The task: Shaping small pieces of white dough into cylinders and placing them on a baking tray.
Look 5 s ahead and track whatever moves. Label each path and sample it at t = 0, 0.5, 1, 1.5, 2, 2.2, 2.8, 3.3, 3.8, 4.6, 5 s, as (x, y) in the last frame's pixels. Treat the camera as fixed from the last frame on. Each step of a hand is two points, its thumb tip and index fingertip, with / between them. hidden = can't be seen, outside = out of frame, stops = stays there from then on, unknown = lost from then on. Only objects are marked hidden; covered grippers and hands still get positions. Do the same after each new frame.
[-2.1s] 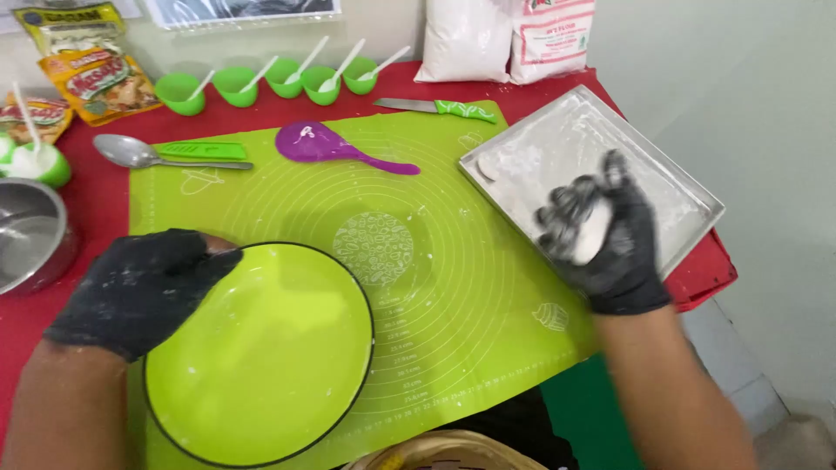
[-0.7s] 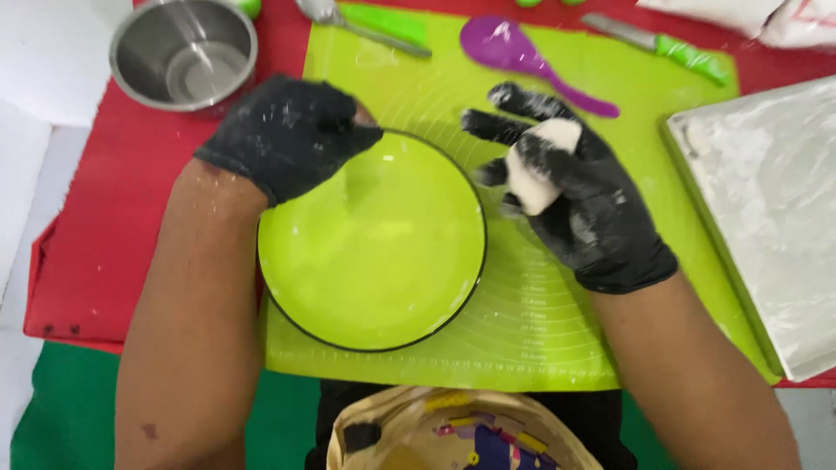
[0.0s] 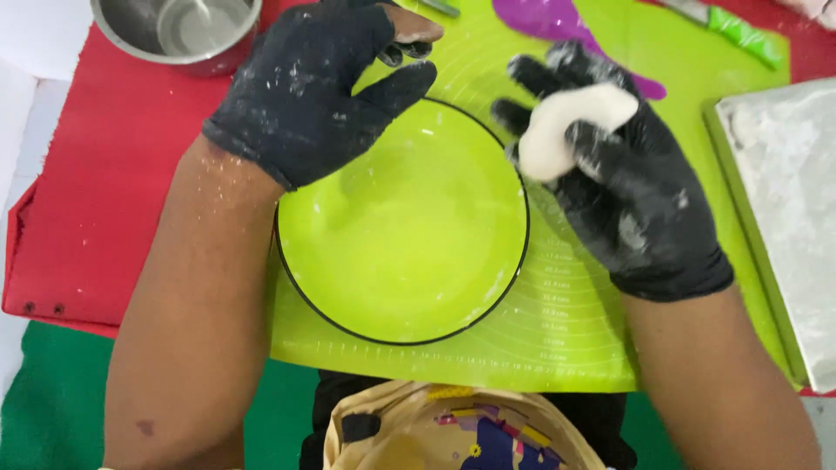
large white dough lump: (570, 128) (515, 125) (497, 108) (462, 122) (432, 124) (436, 120) (410, 99) (423, 109) (430, 126) (429, 131) (422, 119)
left hand: (425, 70)/(429, 35) (470, 188)/(491, 8) (465, 160)/(493, 51) (445, 150)/(459, 103) (436, 152)/(449, 94) (445, 162)/(477, 37) (445, 140)/(453, 70) (453, 141)/(455, 97) (450, 158)/(462, 107) (454, 153)/(468, 126) (460, 157)/(457, 126)
right hand: (578, 139)/(561, 57) (516, 155)/(521, 54) (486, 163)/(526, 36) (472, 168)/(494, 79) (466, 176)/(470, 115) (472, 163)/(482, 116) (461, 150)/(457, 109) (474, 154)/(479, 134) (492, 160)/(476, 129) (486, 163)/(474, 131) (483, 154)/(475, 123)

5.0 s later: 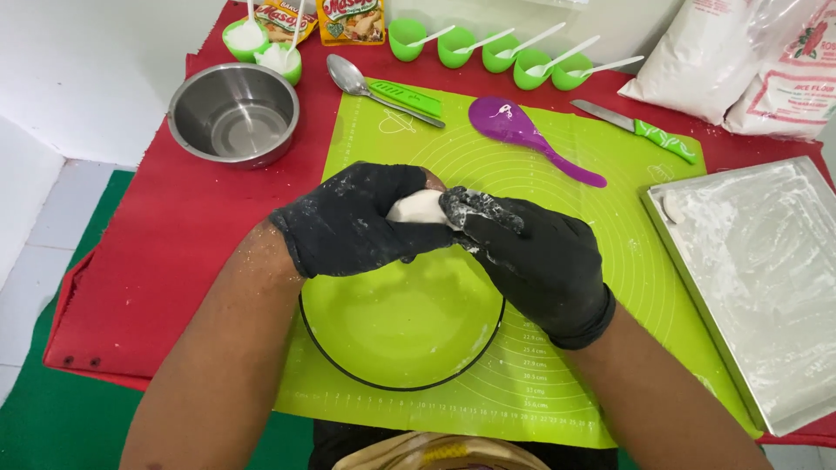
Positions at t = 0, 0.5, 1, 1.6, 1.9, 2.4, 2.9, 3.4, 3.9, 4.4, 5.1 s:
large white dough lump: (421, 209) (412, 215) (419, 218) (415, 219) (404, 199) (400, 259) (377, 248) stops
left hand: (450, 238)/(447, 213) (443, 229)/(445, 210) (447, 254)/(448, 218) (441, 239)/(450, 217) (432, 226)/(433, 201) (402, 267)/(427, 242) (399, 235)/(407, 185) (380, 137)/(391, 130) (376, 149)/(385, 146) (388, 161)/(395, 152) (378, 198)/(372, 181)
right hand: (467, 235)/(461, 212) (460, 232)/(446, 217) (457, 240)/(445, 231) (472, 247)/(464, 238) (489, 220)/(492, 194) (487, 235)/(470, 201) (492, 226)/(464, 212) (554, 171)/(561, 247) (579, 162)/(570, 240) (536, 195)/(558, 227) (575, 170)/(581, 136)

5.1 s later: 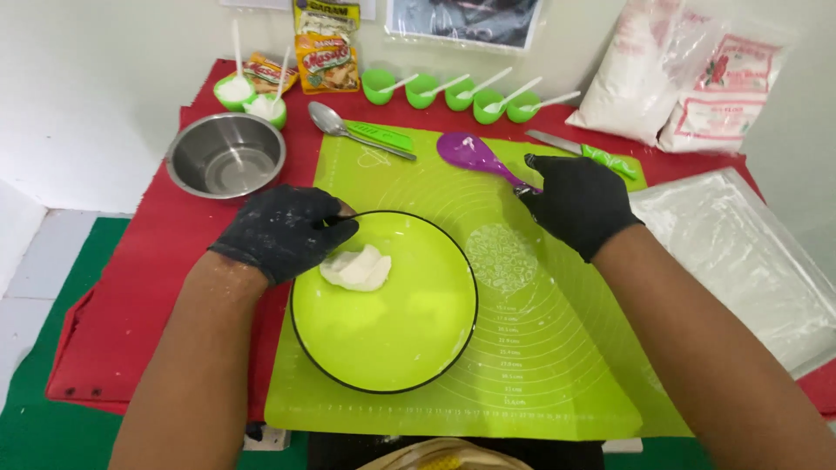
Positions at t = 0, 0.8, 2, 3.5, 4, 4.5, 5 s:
small white dough piece: hidden hidden (499, 188) (521, 276) (517, 303) (579, 273) (529, 284)
green plate with black rim: (384, 302) (384, 302) (377, 302) (302, 284) stops
purple plastic rice paddle: (482, 158) (409, 131) (357, 121) stops
left hand: (356, 224)/(350, 210) (256, 118)/(271, 99) (337, 230)/(330, 214) (426, 376)/(429, 331) (484, 366)/(480, 304) stops
right hand: (526, 190)/(530, 161) (452, 158)/(452, 146) (474, 204)/(464, 177) (507, 299)/(496, 257) (531, 333)/(495, 312) (584, 244)/(588, 280) (515, 314)/(502, 254)

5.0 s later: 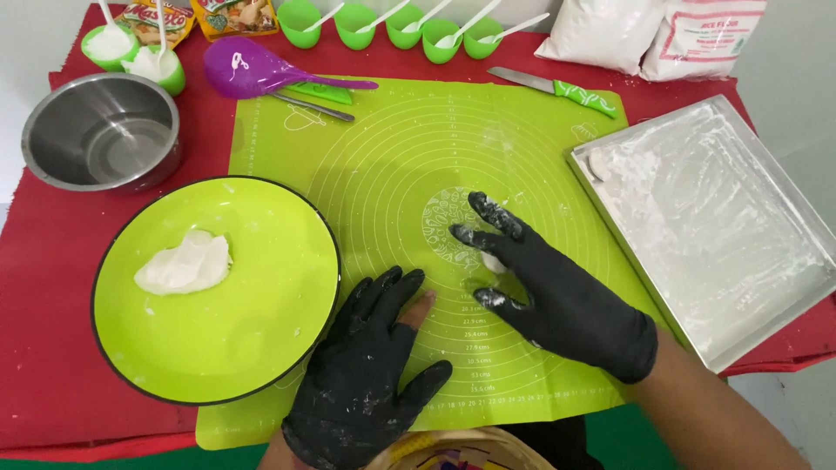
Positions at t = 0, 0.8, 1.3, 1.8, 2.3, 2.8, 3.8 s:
left hand: (447, 365)/(434, 289) (451, 364)/(412, 273) (450, 362)/(411, 269) (457, 366)/(402, 266) (452, 367)/(403, 266) (453, 358)/(398, 260) (456, 364)/(395, 265)
right hand: (478, 296)/(459, 229) (463, 222)/(445, 165) (437, 318)/(409, 249) (468, 240)/(461, 178) (391, 244)/(392, 176) (431, 342)/(402, 263) (386, 240)/(367, 169)

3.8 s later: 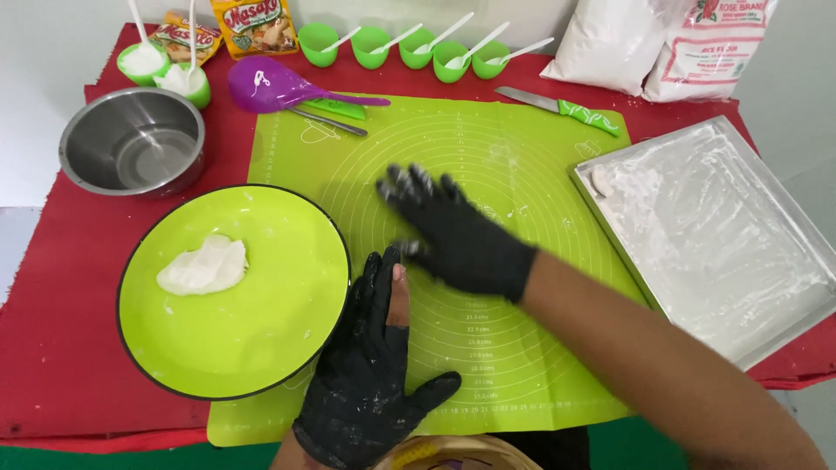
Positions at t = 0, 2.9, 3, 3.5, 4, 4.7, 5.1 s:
right hand: (394, 248)/(377, 181) (539, 289)/(550, 229) (497, 300)/(491, 245) (425, 285)/(406, 221) (421, 321)/(397, 246) (479, 313)/(449, 259) (494, 302)/(462, 276)

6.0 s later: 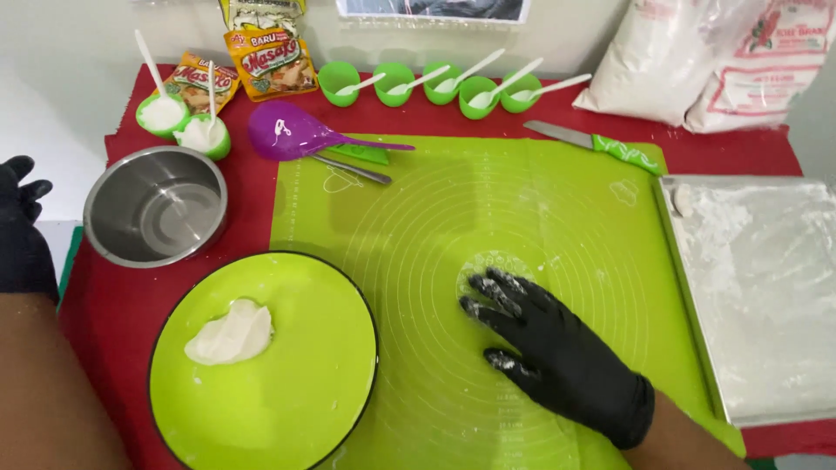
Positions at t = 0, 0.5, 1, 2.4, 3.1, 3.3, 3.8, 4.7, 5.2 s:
left hand: (7, 178)/(20, 160) outside (22, 188)/(14, 171) (269, 245)/(307, 203) (221, 230)/(254, 206) (220, 229)/(251, 211) (208, 221)/(243, 205) stops
right hand: (486, 357)/(461, 302) (490, 341)/(461, 296) (503, 335)/(487, 304) (474, 372)/(456, 309) (474, 375)/(458, 299) (442, 301)/(435, 228) (470, 362)/(446, 295) (461, 278)/(454, 214) (434, 304)/(418, 240)

